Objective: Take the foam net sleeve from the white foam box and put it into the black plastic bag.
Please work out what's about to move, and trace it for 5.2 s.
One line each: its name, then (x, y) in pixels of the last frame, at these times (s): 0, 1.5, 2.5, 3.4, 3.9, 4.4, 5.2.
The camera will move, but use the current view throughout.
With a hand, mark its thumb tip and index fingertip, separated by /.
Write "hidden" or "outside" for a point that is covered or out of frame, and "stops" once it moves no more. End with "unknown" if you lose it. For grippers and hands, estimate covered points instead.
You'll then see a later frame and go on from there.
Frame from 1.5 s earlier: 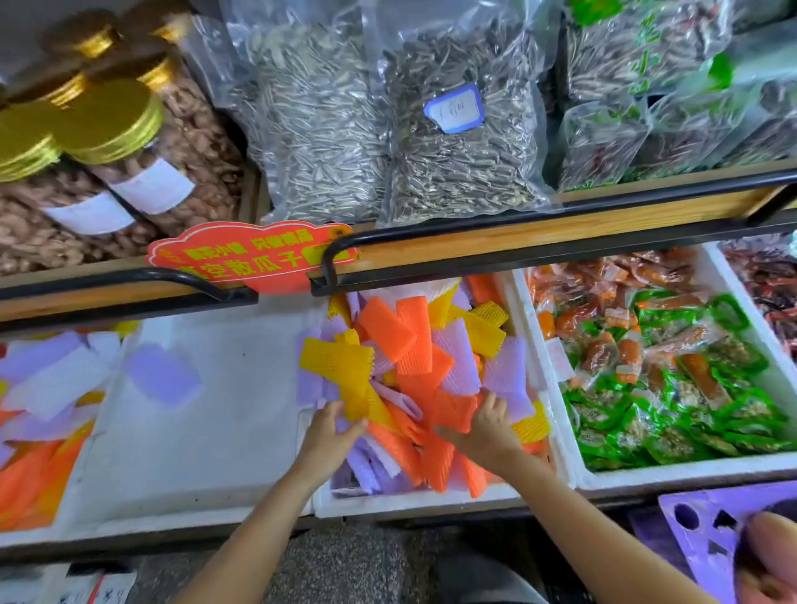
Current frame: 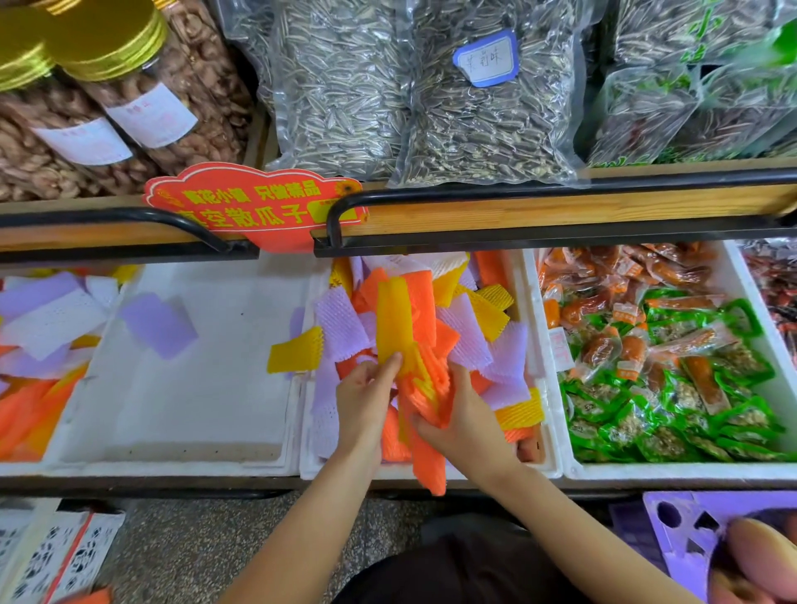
bunch of orange and yellow foam net sleeves: (417, 367) (394, 402) (380, 418) outside hidden hidden hidden
purple foam net sleeves: (506, 364) (504, 366) (506, 354) outside outside hidden hidden
left hand: (401, 350)/(390, 369) (416, 395)/(390, 379) (396, 406)/(375, 393) outside unknown
right hand: (409, 416)/(436, 364) (505, 368)/(519, 373) (515, 370)/(530, 361) outside outside unknown

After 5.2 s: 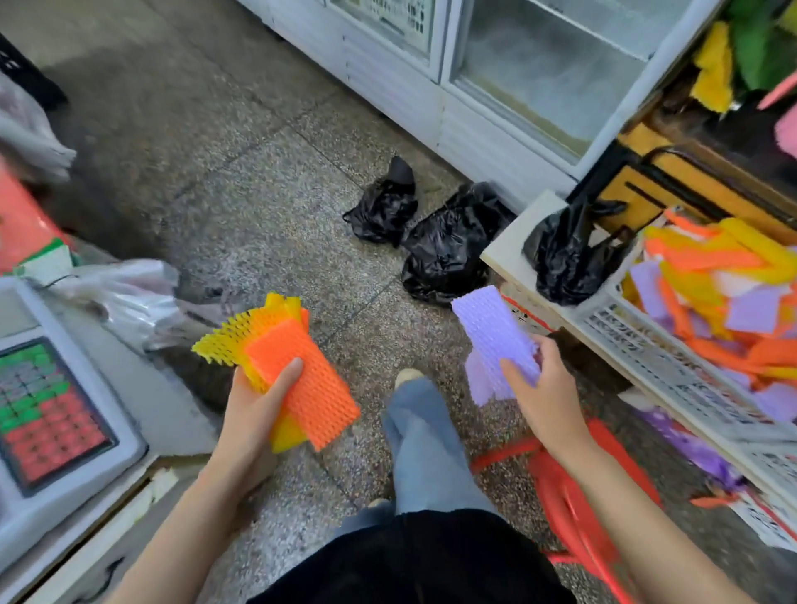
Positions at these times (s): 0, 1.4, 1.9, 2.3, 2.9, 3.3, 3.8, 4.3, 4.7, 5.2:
bunch of orange and yellow foam net sleeves: (288, 371) (389, 72) (423, 152) (425, 188) (458, 138) (471, 100) (468, 126) (448, 246) (408, 463) outside
purple foam net sleeves: (496, 341) (406, 67) (439, 144) (441, 183) (472, 143) (476, 108) (472, 137) (457, 268) (387, 513) outside
black plastic bag: (382, 205) (382, 205) (382, 205) (387, 208) (430, 105) (431, 65) (424, 84) (401, 186) (385, 339) (414, 498)
left hand: (302, 351)/(292, 343) (383, 68)/(386, 79) (393, 159)/(394, 157) (383, 200)/(374, 198) (436, 111)/(438, 117) (441, 66)/(452, 85) (436, 56)/(461, 56) (451, 176)/(439, 157) (438, 338)/(452, 340) (461, 578)/(468, 599)
right hand: (504, 347)/(515, 328) (373, 78)/(398, 74) (414, 154)/(435, 154) (417, 189)/(438, 191) (448, 128)/(475, 150) (450, 85)/(477, 118) (444, 110)/(480, 154) (417, 215)/(452, 291) (391, 414)/(392, 527) outside

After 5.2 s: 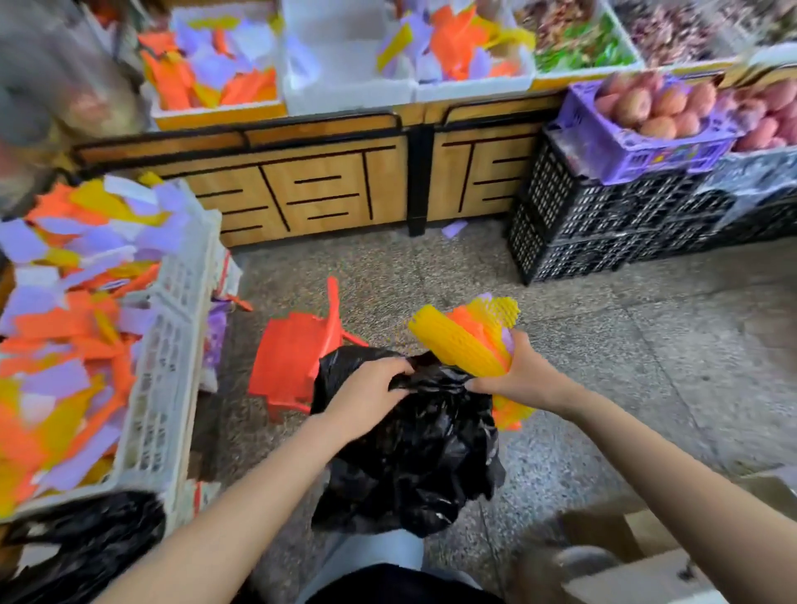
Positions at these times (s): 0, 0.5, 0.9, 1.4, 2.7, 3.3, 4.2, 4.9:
bunch of orange and yellow foam net sleeves: (473, 346) (524, 210) (488, 132) (502, 73) (354, 2) (345, 43) (343, 61) (343, 61)
purple foam net sleeves: (503, 329) (556, 202) (499, 94) (524, 65) outside (352, 25) (351, 46) (351, 46)
black plastic bag: (411, 442) (442, 287) (410, 177) (461, 82) (360, 32) (357, 40) (339, 52) (339, 52)
bunch of orange and purple foam net sleeves: hidden hidden hidden hidden hidden hidden (442, 29) (476, 17)
left hand: (410, 381)/(413, 369) (428, 199)/(431, 215) (438, 106)/(432, 125) (427, 39)/(427, 53) (312, 1)/(319, 10) (303, 13)/(311, 30) (427, 40)/(426, 32) (413, 47)/(408, 47)
right hand: (469, 374)/(505, 323) (510, 211)/(548, 199) (508, 130)/(505, 115) (497, 68)/(522, 54) (363, 1)/outside (354, 42)/(362, 12) (453, 58)/(476, 42) (485, 42)/(485, 40)

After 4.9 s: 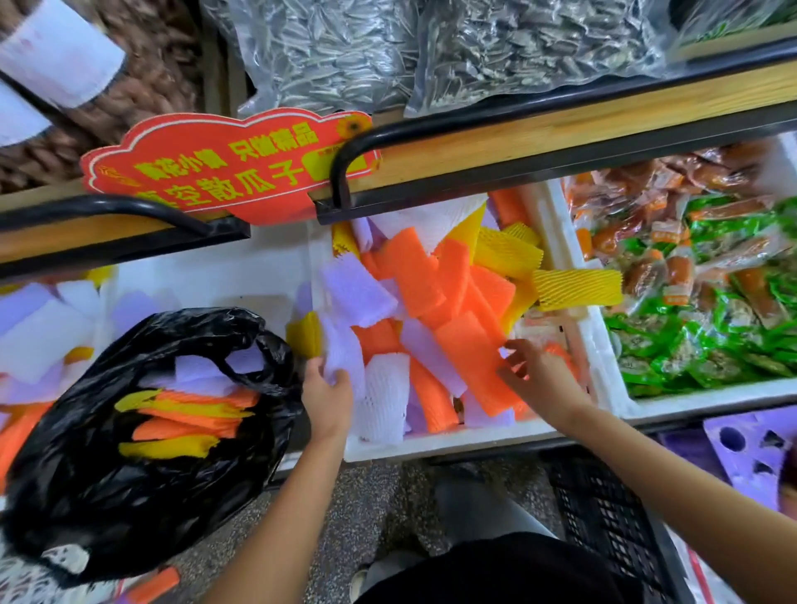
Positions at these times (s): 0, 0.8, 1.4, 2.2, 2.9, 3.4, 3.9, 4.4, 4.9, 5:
black plastic bag: (152, 442) (152, 442) (152, 442) (152, 442) (152, 442) (152, 442) (152, 442) (152, 442) (210, 431) (195, 436)
bunch of orange and purple foam net sleeves: (473, 361) (362, 392) (360, 404) (430, 372) (365, 399) (389, 401) (322, 374) (123, 425) (158, 497) (166, 456)
left hand: (334, 374)/(327, 362) (372, 391)/(369, 382) (367, 402)/(364, 394) (423, 370)/(415, 366) (381, 408)/(351, 390) (395, 409)/(370, 391) (309, 398)/(311, 379) (70, 515)/(68, 474) (84, 502)/(74, 484) (68, 503)/(74, 499)
right hand: (500, 367)/(502, 340) (451, 326)/(472, 292) (490, 283)/(492, 262) (448, 386)/(450, 390) (466, 364)/(482, 329) (498, 389)/(519, 358) (323, 423)/(359, 350) (138, 485)/(182, 369) (176, 520)/(175, 430) (173, 484)/(192, 402)

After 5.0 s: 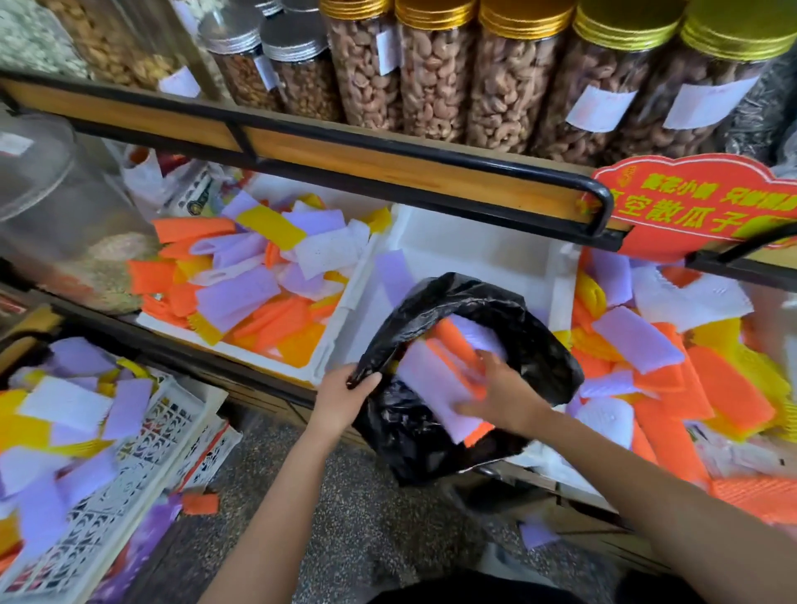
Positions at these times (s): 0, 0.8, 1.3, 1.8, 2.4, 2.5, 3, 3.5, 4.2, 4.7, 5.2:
black plastic bag: (458, 377) (436, 356) (421, 354) stops
bunch of orange and purple foam net sleeves: (446, 380) (398, 375) (400, 369) stops
bunch of orange, yellow, white and purple foam net sleeves: (616, 430) (616, 430) (616, 430) (616, 430) (681, 438) (685, 434) (664, 455) (677, 449) (683, 443) (658, 443) (582, 422)
left hand: (377, 374)/(376, 374) (359, 364)/(356, 358) (573, 390)/(568, 372) (622, 461)/(573, 407) (668, 438)/(660, 441) (697, 451)/(691, 450) (671, 458)/(657, 443) (685, 451)/(674, 437) (689, 443)/(669, 433) (657, 442)/(648, 422) (588, 420)/(574, 405)
right hand: (453, 404)/(477, 349) (410, 387)/(410, 341) (641, 444)/(653, 412) (656, 474)/(647, 449) (709, 478)/(694, 446) (691, 486)/(676, 458) (764, 497)/(753, 457) outside (747, 455)/(755, 451) (716, 404)/(717, 388) (661, 369)/(679, 352)

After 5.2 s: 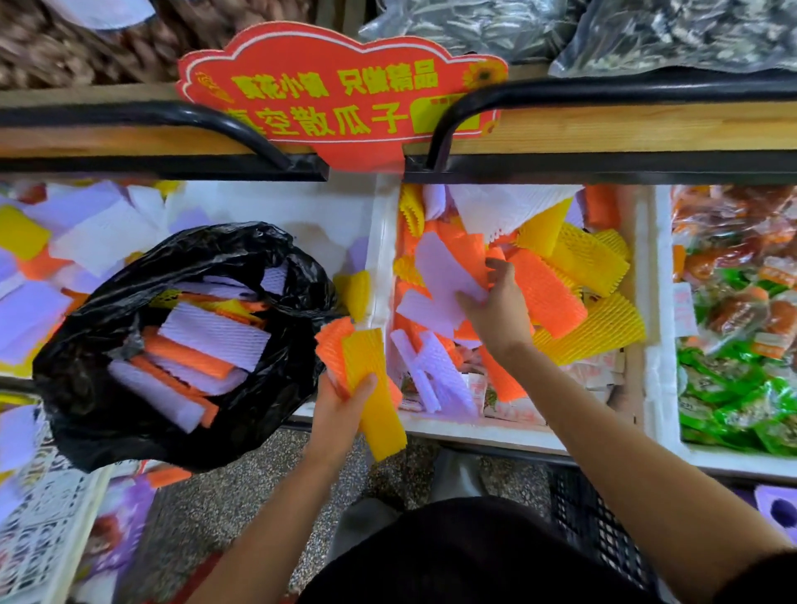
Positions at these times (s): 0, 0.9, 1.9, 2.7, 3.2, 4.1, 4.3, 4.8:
black plastic bag: (187, 349) (187, 349) (197, 363) (204, 361) stops
bunch of orange, yellow, white and purple foam net sleeves: (361, 384) (186, 375) (266, 341) (253, 333) stops
small bunch of orange and purple foam net sleeves: hidden (430, 369) (430, 369) (430, 369) (429, 375) (430, 368) (427, 370) (460, 375)
orange foam net sleeve: (548, 294) (548, 294) (548, 294) (548, 294) (548, 294) (533, 292) (539, 293) (465, 363)
left hand: (371, 378)/(361, 363) (196, 374)/(171, 354) (263, 352)/(269, 322) (425, 375)/(413, 363) (424, 371)/(394, 357) (437, 355)/(419, 347) (428, 354)/(415, 349) (482, 373)/(460, 358)
right hand: (461, 295)/(488, 266) (268, 335)/(271, 290) (242, 275)/(248, 280) (499, 331)/(527, 295) (526, 325)/(530, 303) (541, 320)/(563, 290) (551, 317)/(560, 302) (467, 403)/(460, 379)

